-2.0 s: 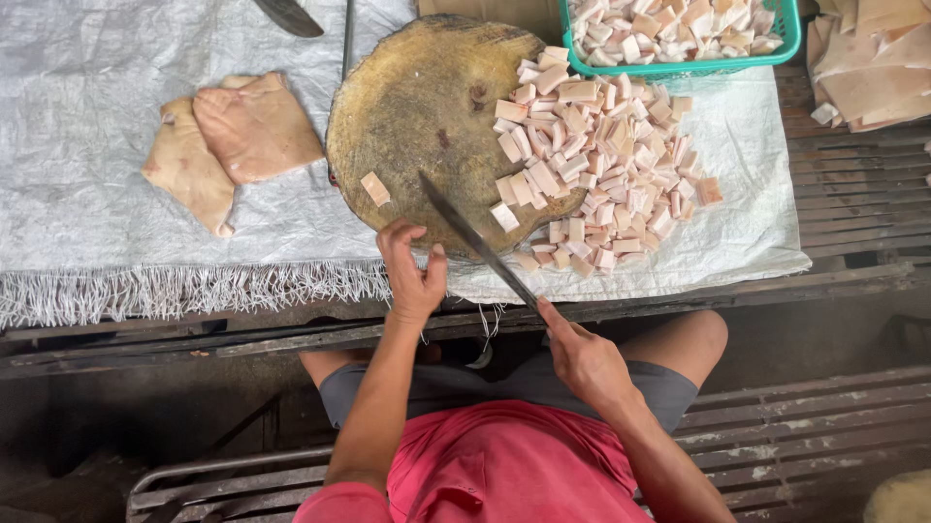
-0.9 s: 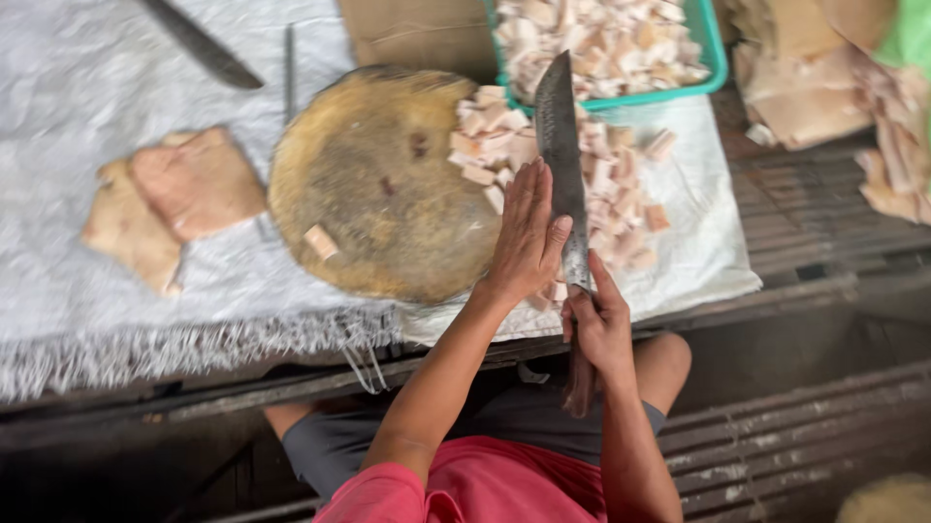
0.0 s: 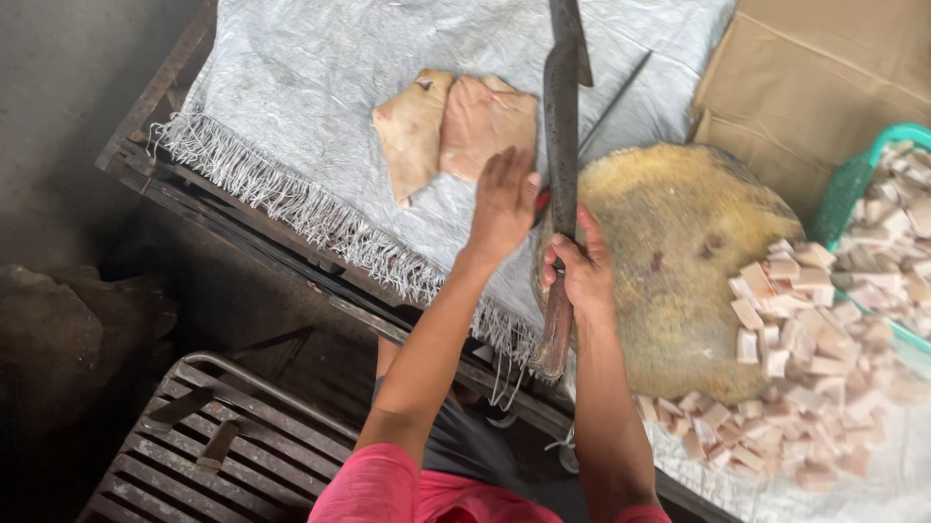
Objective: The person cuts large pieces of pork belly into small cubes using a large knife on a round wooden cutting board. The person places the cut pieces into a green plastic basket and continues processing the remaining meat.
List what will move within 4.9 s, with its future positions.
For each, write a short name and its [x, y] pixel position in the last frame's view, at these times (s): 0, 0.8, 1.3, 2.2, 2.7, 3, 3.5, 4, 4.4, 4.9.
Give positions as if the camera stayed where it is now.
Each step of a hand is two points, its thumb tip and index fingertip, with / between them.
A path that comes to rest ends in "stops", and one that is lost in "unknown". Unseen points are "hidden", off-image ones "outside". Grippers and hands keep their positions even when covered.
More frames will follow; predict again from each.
large knife with wooden handle: [561, 182] [542, 135] [544, 138] [844, 333] [718, 406] [695, 392] [683, 375] [761, 413] [716, 383] [729, 358]
pork belly slab: [487, 128] [495, 118] [498, 130] [744, 319] [706, 357] [701, 347] [711, 349] [717, 353] [723, 365] [730, 384]
left hand: [534, 181]/[524, 156] [503, 118]/[444, 68] [467, 125]/[462, 107] [654, 353]/[686, 331] [615, 316]/[652, 315] [619, 316]/[642, 286] [642, 343]/[598, 278] [642, 342]/[601, 278] [631, 347]/[598, 282] [625, 360]/[589, 296]
right hand: [557, 239]/[580, 203] [537, 209]/[557, 167] [540, 210]/[563, 169] [733, 439]/[811, 413] [700, 499]/[740, 471] [681, 491]/[714, 460] [674, 480]/[700, 449] [723, 501]/[756, 482] [703, 497]/[736, 465] [720, 474]/[754, 448]

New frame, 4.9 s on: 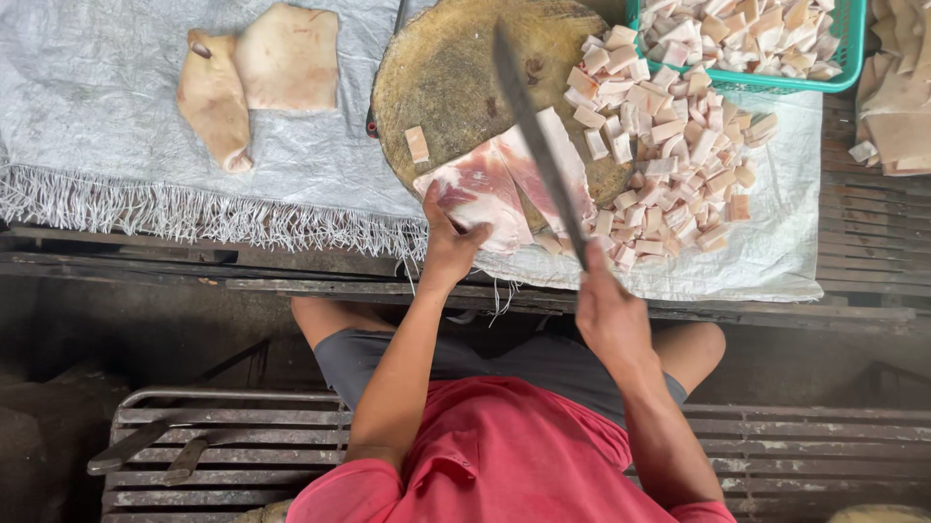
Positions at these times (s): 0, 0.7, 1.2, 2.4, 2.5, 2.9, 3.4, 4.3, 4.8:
large knife with wooden handle: [553, 177] [554, 207] [620, 189] [614, 186] [621, 187] [569, 196] [570, 201] [568, 187] [571, 177]
pork belly slab: [503, 182] [479, 210] [440, 130] stops
pork belly piece sliced into strips: hidden [562, 182] [550, 172] [510, 109] [520, 148] [509, 197] [510, 200] [522, 189] [526, 184]
left hand: [488, 227]/[434, 184] [467, 216]/[413, 161] [537, 148]/[516, 88] [504, 102]/[476, 102] [496, 140]/[473, 133] [487, 196]/[475, 182] [488, 201]/[472, 183] [513, 197]/[495, 173] [511, 200]/[494, 173]
right hand: [588, 281]/[598, 243] [584, 294]/[595, 252] [615, 292]/[639, 252] [606, 298]/[631, 253] [611, 299]/[639, 257] [590, 291]/[603, 248] stops

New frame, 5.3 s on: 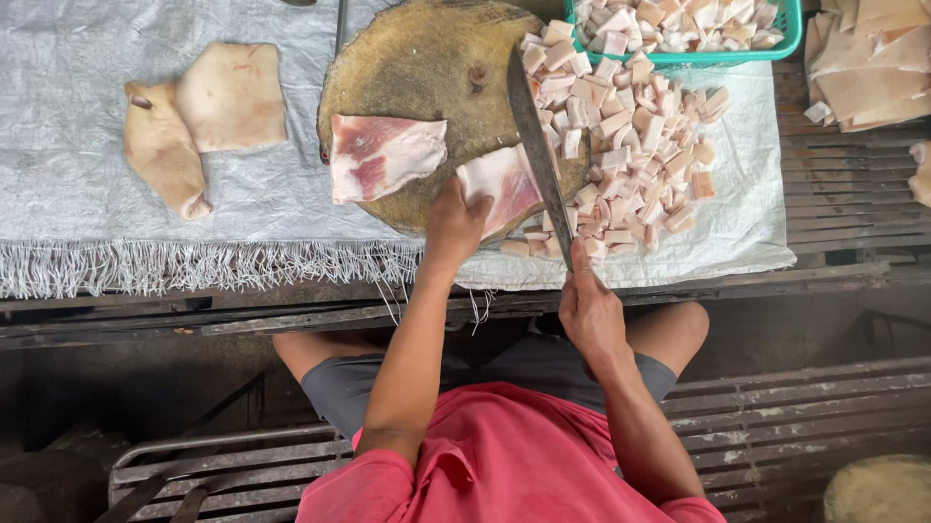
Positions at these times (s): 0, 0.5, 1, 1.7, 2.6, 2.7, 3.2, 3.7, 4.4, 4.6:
large knife with wooden handle: [543, 171] [652, 149] [514, 184] [517, 191] [511, 184] [543, 155] [505, 203] [589, 170] [587, 183] [582, 177]
pork belly piece sliced into strips: [500, 186] [501, 185] [509, 185] [495, 197] [510, 182] [510, 182] [510, 188] [540, 179] [541, 203] [539, 211]
left hand: [488, 198]/[468, 190] [481, 202]/[457, 193] [484, 205]/[474, 184] [465, 180]/[460, 169] [475, 201]/[458, 182] [467, 202]/[450, 182] [490, 203]/[448, 171] [496, 191]/[541, 174] [509, 199]/[558, 166] [515, 201]/[547, 171]
right hand: [570, 282]/[580, 241] [628, 294]/[663, 266] [551, 280]/[553, 233] [552, 287]/[556, 238] [550, 283]/[558, 238] [577, 285]/[596, 242] [548, 292]/[549, 242] [586, 269]/[607, 226] [578, 266]/[602, 227] [569, 256]/[595, 221]

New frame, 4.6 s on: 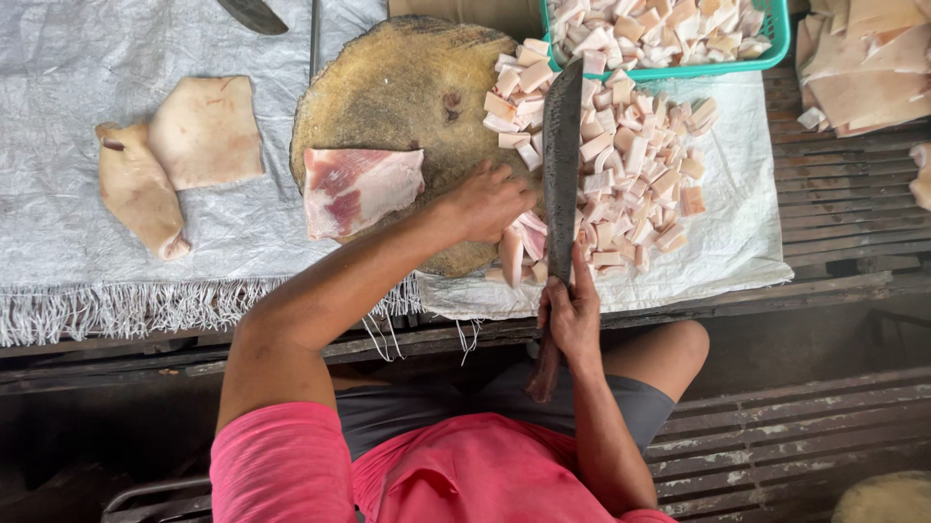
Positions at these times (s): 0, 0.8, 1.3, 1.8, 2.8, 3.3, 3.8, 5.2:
large knife with wooden handle: [561, 200] [437, 110] [472, 119] [581, 171] [450, 151] [538, 196] [535, 224] [536, 197]
pork belly slab: [359, 189] [359, 189] [359, 189] [359, 189] [365, 190] [427, 207] [336, 140] [467, 244]
pork belly piece sliced into strips: [521, 235] [399, 117] [399, 126] stops
left hand: [496, 227]/[526, 196] [387, 130]/[371, 100] [437, 205]/[448, 187] [536, 260]/[537, 241] [358, 199]/[304, 185] [439, 217]/[431, 187] [328, 139]/[321, 114] [455, 240]/[448, 221]
right hand: [552, 280]/[577, 243] [444, 178]/[460, 130] [484, 194]/[500, 140] [568, 257]/[595, 214] [469, 228]/[478, 176] [549, 281]/[563, 233] [559, 315]/[566, 270] [573, 312]/[585, 263]

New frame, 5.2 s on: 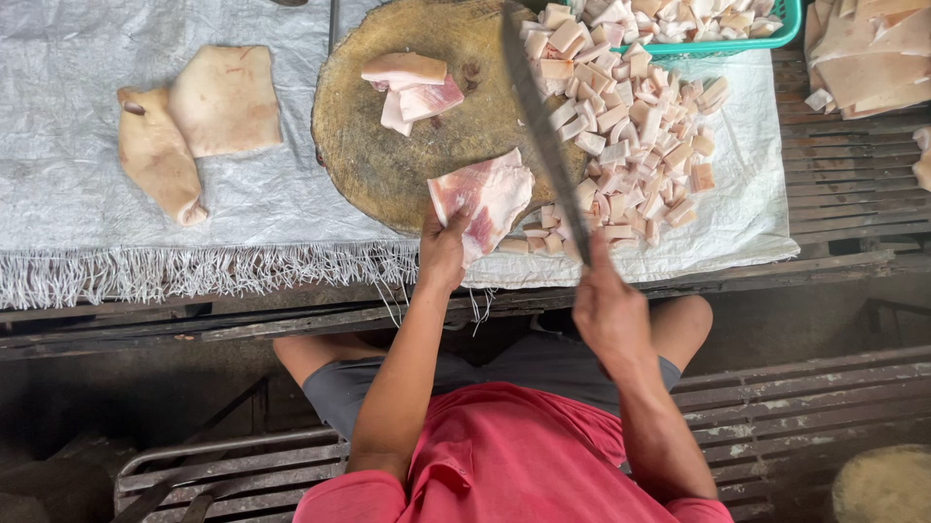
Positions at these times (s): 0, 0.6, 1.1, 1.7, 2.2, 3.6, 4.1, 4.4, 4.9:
large knife with wooden handle: [551, 160] [550, 189] [565, 175] [551, 210] [465, 203] [505, 189] [602, 160] [515, 193] [501, 163]
pork belly slab: [483, 200] [473, 200] [462, 195] [462, 195] [462, 195] [474, 198] [477, 195] [483, 206] [489, 208]
small pork strip: hidden [520, 190] [531, 166] [507, 115] [497, 131] [421, 48] stops
left hand: [468, 208]/[460, 190] [460, 205]/[429, 169] [529, 182]/[515, 169] [501, 124]/[495, 121] [487, 136]/[474, 138] [455, 187]/[452, 161] [458, 186]/[443, 164] [465, 193]/[461, 169] [479, 188]/[479, 172]
right hand: [586, 278]/[599, 227] [581, 281]/[591, 234] [577, 270]/[591, 228] [569, 298]/[577, 254] [488, 258]/[485, 209] [552, 284]/[552, 244] [585, 275]/[594, 243] [561, 281]/[560, 237] [538, 254]/[539, 208]

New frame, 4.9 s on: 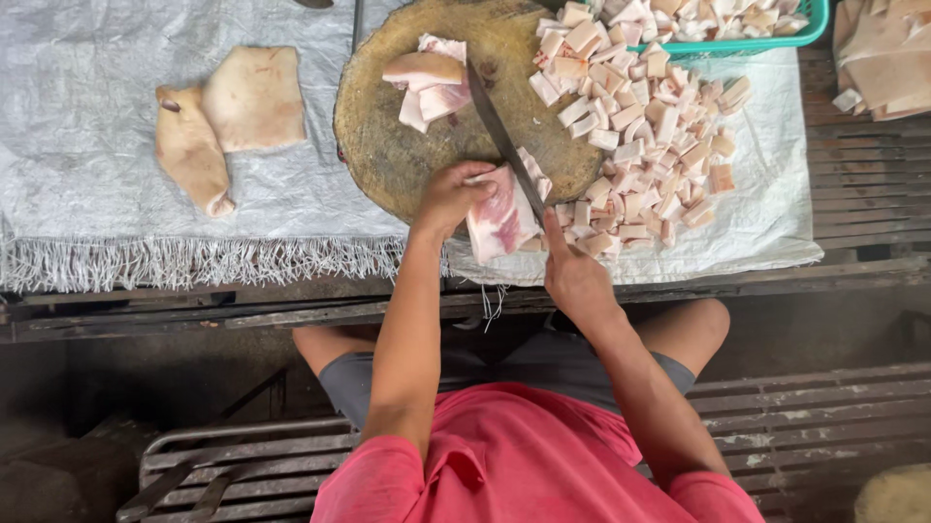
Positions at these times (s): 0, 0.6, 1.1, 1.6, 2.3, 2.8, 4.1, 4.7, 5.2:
large knife with wooden handle: [516, 164] [567, 150] [550, 168] [511, 185] [504, 193] [513, 197] [506, 177] [706, 126] [480, 178]
pork belly slab: [502, 209] [484, 205] [485, 179] [479, 190] [479, 195] [453, 198] [480, 180] [470, 180] [477, 185]
left hand: [493, 188]/[494, 172] [476, 178]/[473, 163] [466, 159]/[455, 141] [478, 181]/[459, 167] [471, 188]/[459, 174] [456, 185]/[453, 180] [465, 177]/[451, 172] [424, 189]/[403, 185] [469, 181]/[445, 159]
right hand: [551, 256]/[553, 210] [585, 279]/[603, 244] [575, 281]/[587, 238] [561, 281]/[561, 238] [559, 288]/[555, 243] [580, 287]/[575, 245] [560, 274]/[558, 234] [628, 270]/[684, 249] [542, 269]/[534, 225]

